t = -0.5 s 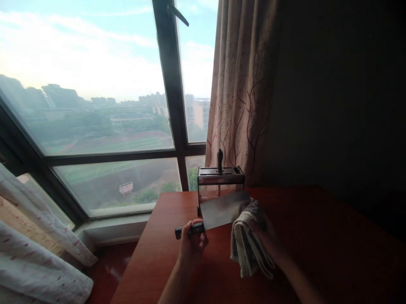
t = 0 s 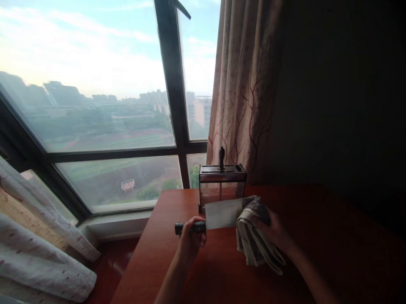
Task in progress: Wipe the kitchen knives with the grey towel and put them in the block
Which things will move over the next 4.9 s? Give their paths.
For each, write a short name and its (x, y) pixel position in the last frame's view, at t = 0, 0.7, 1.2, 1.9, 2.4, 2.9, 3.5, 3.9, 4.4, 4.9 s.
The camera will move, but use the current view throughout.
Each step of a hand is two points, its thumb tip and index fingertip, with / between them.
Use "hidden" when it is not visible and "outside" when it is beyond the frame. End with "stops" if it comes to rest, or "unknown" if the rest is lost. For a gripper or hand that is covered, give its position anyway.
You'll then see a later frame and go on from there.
black-handled cleaver: (216, 217) (218, 214) (230, 209) (224, 217) (220, 215) (231, 206) (223, 217) (232, 208) (226, 213) (222, 216)
grey towel: (256, 234) (247, 218) (233, 224) (254, 217) (255, 216) (223, 228) (253, 217) (227, 226) (219, 227) (219, 219)
left hand: (194, 219)/(203, 223) (204, 221)/(213, 223) (210, 225)/(218, 223) (205, 222)/(214, 222) (200, 217)/(208, 215) (207, 220)/(217, 220) (205, 220)/(211, 216) (207, 221)/(213, 217) (197, 219)/(197, 210) (208, 225)/(210, 214)
right hand: (252, 215)/(250, 209) (268, 216)/(258, 213) (247, 220)/(235, 213) (265, 212)/(261, 205) (268, 213)/(262, 205) (231, 223)/(228, 216) (264, 213)/(260, 207) (238, 222)/(235, 215) (243, 234)/(243, 221) (245, 225)/(245, 212)

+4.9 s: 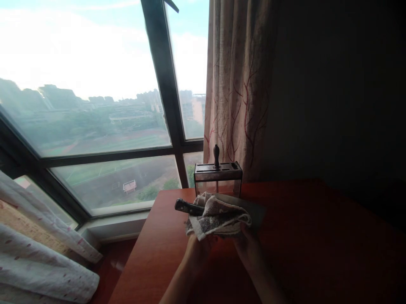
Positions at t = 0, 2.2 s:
black-handled cleaver: (219, 215) (201, 237)
grey towel: (216, 219) (180, 223)
left hand: (205, 225)/(207, 213) (184, 219)/(187, 217)
right hand: (241, 223)/(241, 211) (211, 261)/(215, 272)

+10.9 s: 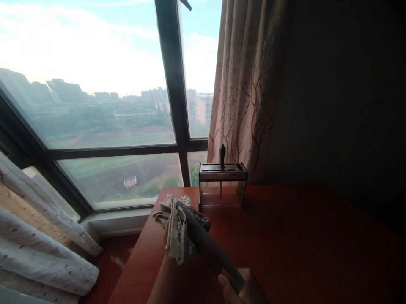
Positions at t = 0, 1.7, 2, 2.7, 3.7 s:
black-handled cleaver: (208, 245) (212, 222) (208, 231) (210, 232) (221, 221)
grey towel: (178, 225) (199, 231) (191, 229) (192, 229) (214, 242)
left hand: (175, 212)/(187, 214) (204, 217)/(210, 219) (195, 217)/(199, 220) (198, 217)/(205, 224) (219, 237)/(215, 221)
right hand: (219, 275)/(226, 298) (217, 250)/(222, 282) (216, 262)/(221, 297) unknown

